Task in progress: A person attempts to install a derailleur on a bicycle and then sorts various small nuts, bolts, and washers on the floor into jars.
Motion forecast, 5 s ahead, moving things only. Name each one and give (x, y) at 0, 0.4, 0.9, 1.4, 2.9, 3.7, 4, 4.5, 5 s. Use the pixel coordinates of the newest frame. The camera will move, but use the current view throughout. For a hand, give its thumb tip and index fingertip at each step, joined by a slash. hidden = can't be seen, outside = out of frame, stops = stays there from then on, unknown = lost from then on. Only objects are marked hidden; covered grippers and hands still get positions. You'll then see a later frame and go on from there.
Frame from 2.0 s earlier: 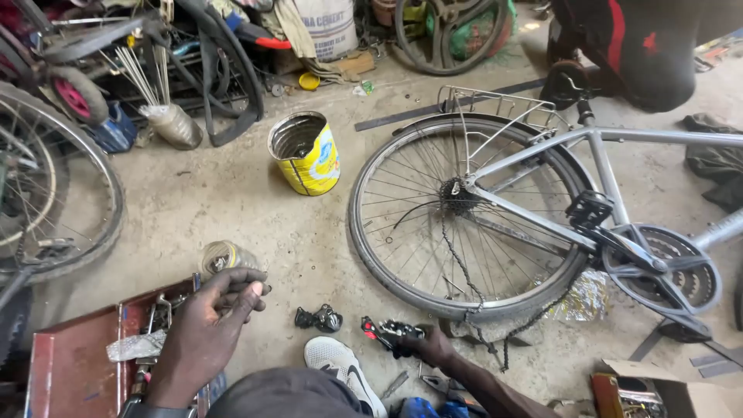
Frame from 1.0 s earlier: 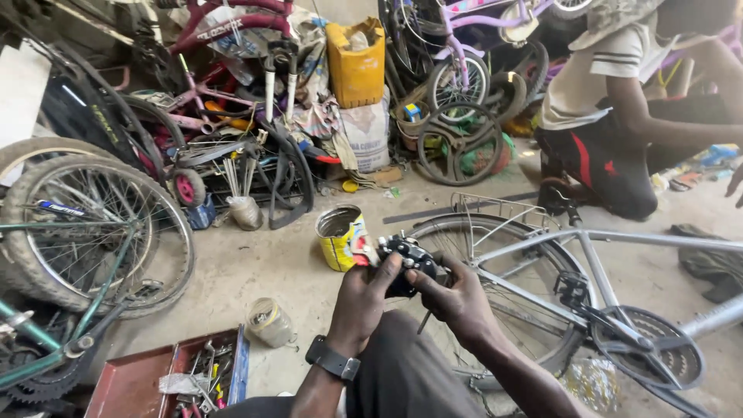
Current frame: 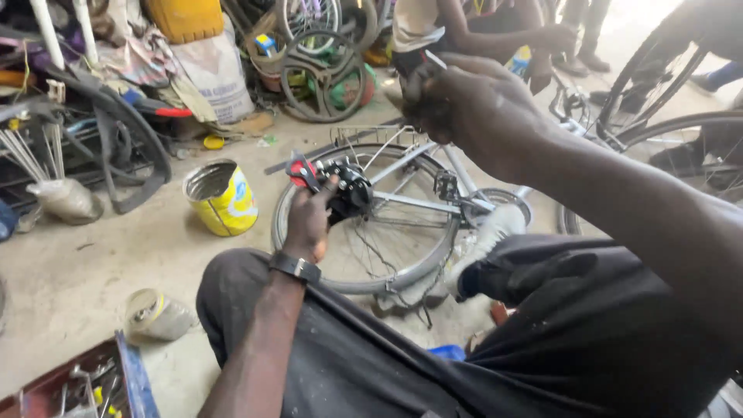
black rear derailleur with red pulley: (337, 188) (360, 205) (365, 215) (434, 167) (361, 195) (369, 195) (371, 207) stops
metal Allen key: (434, 62) (440, 120) (467, 161) (502, 135) hidden hidden hidden (394, 189) (392, 185)
left hand: (332, 181)/(338, 179) (356, 191)/(357, 197) (362, 191)/(356, 203) (446, 137)/(407, 145) (351, 185)/(349, 188) (364, 181)/(365, 192) (364, 192)/(363, 201) stops
right hand: (426, 81)/(413, 95) (430, 144)/(421, 137) (444, 168)/(446, 177) (490, 148)/(482, 148) (389, 202)/(383, 198) (380, 226)/(368, 227) (394, 182)/(392, 186) (390, 188)/(386, 186) (393, 183)/(385, 179)

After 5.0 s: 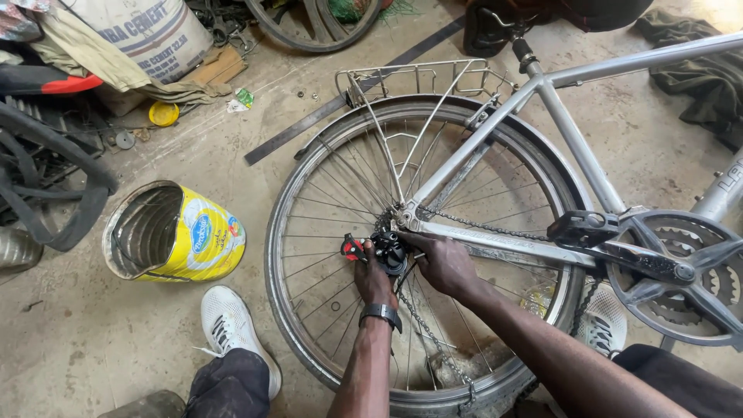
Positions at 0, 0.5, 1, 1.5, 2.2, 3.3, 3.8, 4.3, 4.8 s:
metal Allen key: (417, 255) (416, 220) (396, 232) (394, 240) (395, 241) (398, 242) (398, 243) (401, 242) (406, 242)
right hand: (417, 254)/(403, 239) (412, 232)/(405, 231) (401, 244)/(392, 235) (403, 246)/(392, 240) (400, 247)/(394, 244) stops

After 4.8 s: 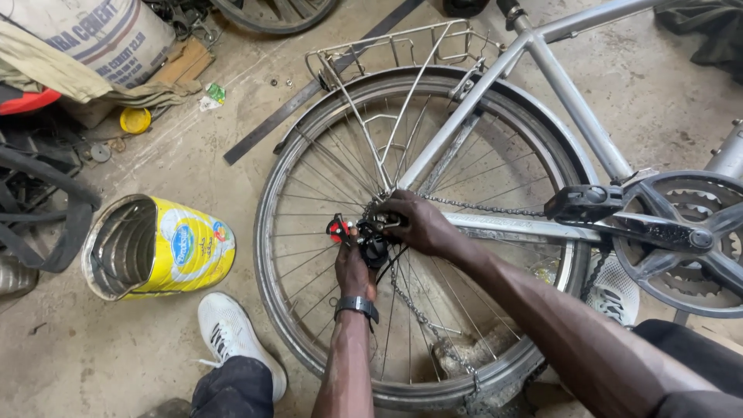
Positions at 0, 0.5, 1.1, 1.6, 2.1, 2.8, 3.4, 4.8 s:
metal Allen key: (389, 224) (390, 225) (387, 228) (402, 171) (393, 202) hidden hidden hidden
left hand: (351, 231)/(352, 232) (352, 230)/(353, 230) (352, 227)/(352, 227) (364, 232)/(361, 231) stops
right hand: (380, 232)/(376, 216) (382, 232)/(380, 225) (384, 232)/(383, 228) (398, 187)/(398, 195) (396, 209)/(402, 203) (373, 222)/(380, 220) (377, 218)/(377, 224) (375, 229)/(382, 233)

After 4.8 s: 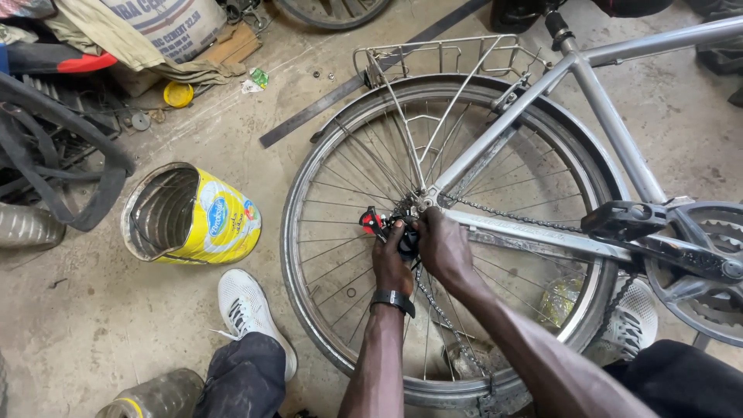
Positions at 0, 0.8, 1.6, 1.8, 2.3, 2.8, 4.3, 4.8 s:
black rear derailleur with red pulley: (397, 232) (402, 236) (403, 238) (404, 235) (405, 236) (404, 236) (413, 255) (423, 256)
left hand: (396, 225)/(396, 223) (404, 224)/(404, 223) (407, 225)/(407, 225) (406, 225)/(406, 225) (402, 227)/(400, 226) (401, 225)/(400, 226) (405, 286)/(408, 283) (422, 287)/(430, 287)
right hand: (413, 224)/(418, 230) (429, 215)/(422, 207) (414, 224)/(420, 220) (421, 223)/(422, 222) (420, 222)/(422, 218) (420, 223)/(420, 222) (424, 224)/(421, 221) (423, 222)/(428, 225)

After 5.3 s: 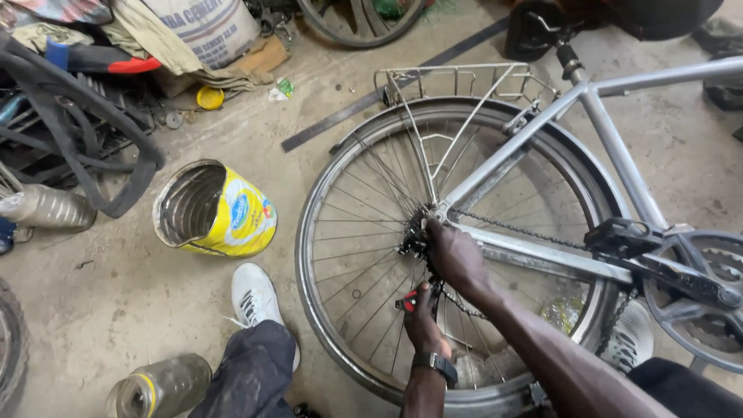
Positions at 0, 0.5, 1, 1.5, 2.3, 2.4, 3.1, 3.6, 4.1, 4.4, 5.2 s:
black rear derailleur with red pulley: (418, 255) (420, 251) (422, 255) (432, 259) (436, 262) (436, 263) (439, 264) (442, 265) (434, 283) (437, 280) (441, 293)
left hand: (424, 288)/(426, 286) (428, 285)/(434, 287) (425, 289)/(430, 287) (424, 291)/(429, 286) (425, 292)/(428, 287) (425, 292)/(429, 287) (432, 288)/(438, 288) (423, 292)/(440, 284) (426, 299)/(438, 295) (433, 292)/(444, 287) (448, 344)/(440, 315)
right hand: (430, 232)/(431, 232) (433, 239)/(433, 227) (429, 250)/(426, 227) (434, 226)/(435, 226) (437, 240)/(427, 233) (437, 240)/(425, 232) (433, 229)/(426, 232) (431, 234)/(441, 220) (431, 256)/(431, 249) (430, 264)/(437, 258) (463, 278)/(462, 258)

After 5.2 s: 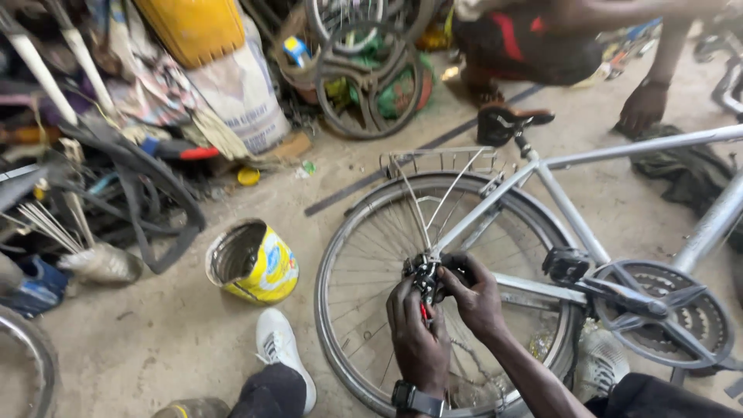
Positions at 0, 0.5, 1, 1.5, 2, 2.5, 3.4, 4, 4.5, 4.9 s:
black rear derailleur with red pulley: (426, 282) (459, 303) (479, 350) (507, 374) (492, 340) (523, 297) outside outside (720, 365) (740, 369)
metal Allen key: hidden (482, 346) (507, 376) (559, 387) (556, 416) hidden hidden hidden outside outside
left hand: (432, 310)/(425, 289) (451, 367)/(457, 323) outside/(479, 404) outside/(494, 399) outside/(482, 369) (515, 357)/(516, 323) outside/(739, 313) outside/(742, 334) (713, 383)/(699, 320) outside/(735, 326)
right hand: (440, 274)/(439, 264) (492, 305)/(484, 290) (527, 362)/(513, 329) (571, 397)/(565, 364) (553, 352)/(533, 327) (566, 303)/(554, 290) outside outside outside outside

